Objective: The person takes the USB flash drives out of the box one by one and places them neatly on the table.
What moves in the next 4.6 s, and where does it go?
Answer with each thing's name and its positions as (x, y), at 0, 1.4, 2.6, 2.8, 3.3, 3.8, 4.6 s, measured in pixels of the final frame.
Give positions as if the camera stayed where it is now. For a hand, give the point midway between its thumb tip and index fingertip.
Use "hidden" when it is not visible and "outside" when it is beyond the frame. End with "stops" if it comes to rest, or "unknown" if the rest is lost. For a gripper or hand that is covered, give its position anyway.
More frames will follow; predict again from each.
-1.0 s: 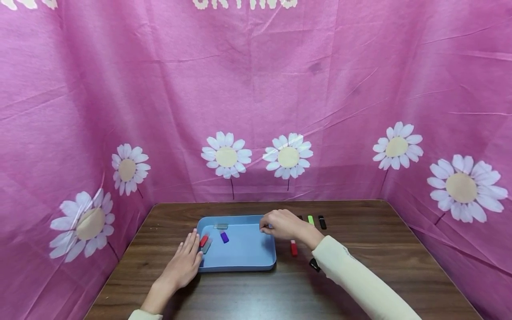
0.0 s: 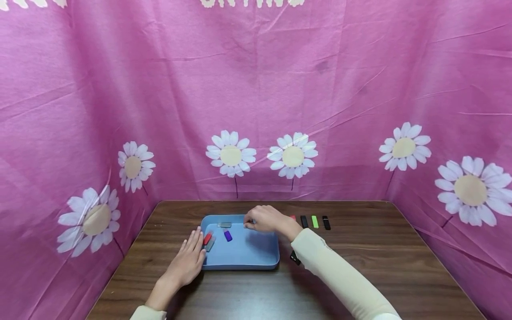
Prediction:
right hand: (249, 229) (233, 232) (229, 242) (230, 242) (231, 243) stops

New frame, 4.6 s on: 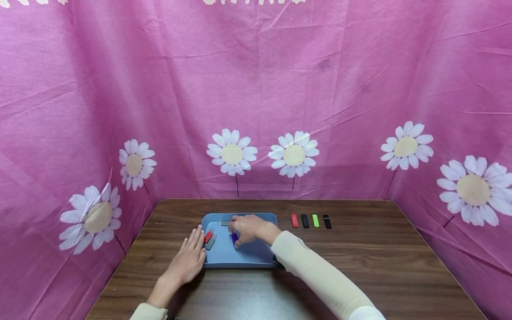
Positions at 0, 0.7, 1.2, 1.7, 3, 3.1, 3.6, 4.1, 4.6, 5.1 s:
purple USB flash drive: (234, 237) (243, 236) (248, 236) (253, 237) (278, 236) (280, 236) (291, 237) (300, 238) (307, 239) (310, 243)
right hand: (235, 243) (243, 241) (249, 241) (255, 242) (281, 239) (283, 239) (294, 240) (303, 241) (310, 241) (314, 245)

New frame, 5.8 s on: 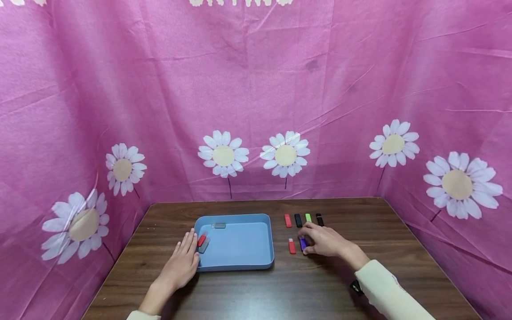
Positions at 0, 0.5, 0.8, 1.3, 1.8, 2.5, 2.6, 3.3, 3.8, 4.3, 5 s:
right hand: (306, 248) (307, 247) (307, 249) (307, 248) (307, 247) (299, 242) (296, 241) (274, 235) (262, 235) (250, 233) (237, 228)

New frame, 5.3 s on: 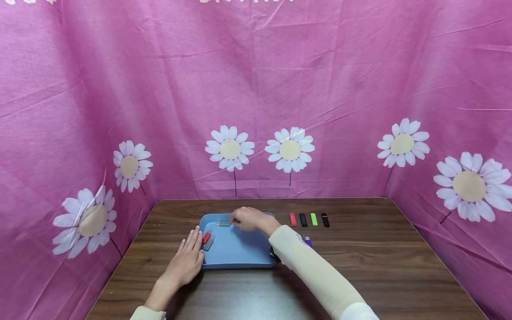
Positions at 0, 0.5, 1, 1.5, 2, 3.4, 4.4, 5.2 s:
grey USB flash drive: (224, 223) (224, 223) (227, 226) (227, 228) (229, 230) (232, 230) (238, 231) (252, 230)
right hand: (236, 226) (232, 230) (233, 233) (231, 235) (230, 236) (234, 236) (239, 236) (253, 234)

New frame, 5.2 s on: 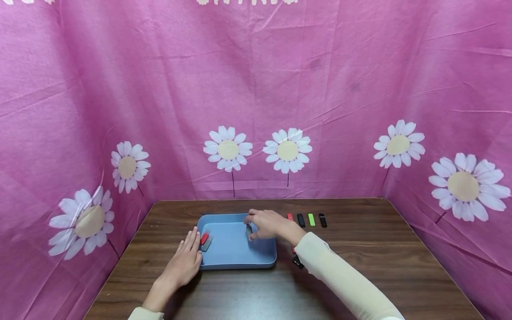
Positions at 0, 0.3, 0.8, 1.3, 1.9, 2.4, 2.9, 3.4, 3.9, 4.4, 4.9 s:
grey USB flash drive: (250, 230) (255, 230) (264, 231) (275, 230) (282, 232) (290, 234) (297, 234) (304, 235) (310, 236) (314, 238) (317, 241)
right hand: (251, 235) (256, 235) (266, 235) (277, 233) (285, 235) (293, 236) (300, 236) (307, 237) (313, 238) (318, 240) (320, 244)

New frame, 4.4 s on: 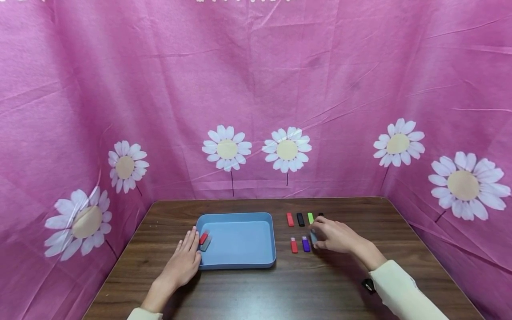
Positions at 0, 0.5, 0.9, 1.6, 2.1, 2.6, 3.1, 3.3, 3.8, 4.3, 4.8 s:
right hand: (317, 240) (319, 243) (321, 246) (320, 245) (311, 240) (290, 237) (265, 232) (256, 231) (236, 229) (220, 232) (207, 234)

